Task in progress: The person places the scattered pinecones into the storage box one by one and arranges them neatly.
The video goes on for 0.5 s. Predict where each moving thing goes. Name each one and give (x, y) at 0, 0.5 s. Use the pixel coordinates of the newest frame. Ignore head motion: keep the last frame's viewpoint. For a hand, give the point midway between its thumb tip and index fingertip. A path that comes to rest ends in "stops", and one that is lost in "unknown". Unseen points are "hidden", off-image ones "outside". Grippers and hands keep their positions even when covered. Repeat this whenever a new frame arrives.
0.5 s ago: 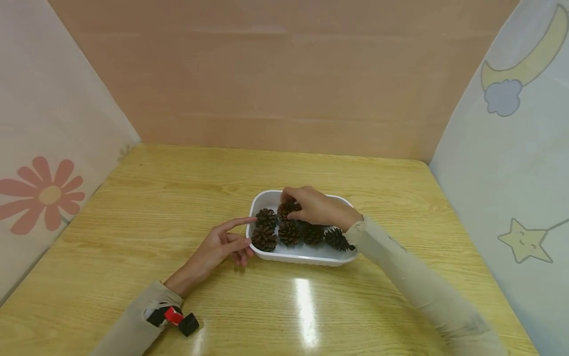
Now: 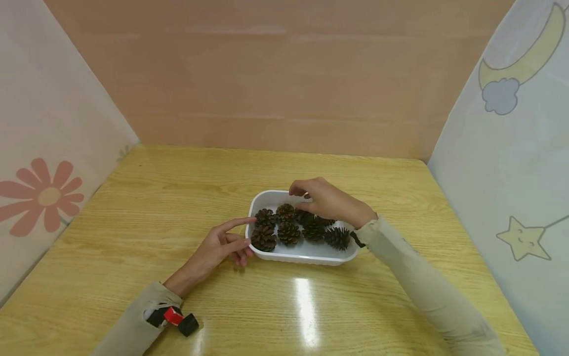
right hand: (296, 203) (313, 198)

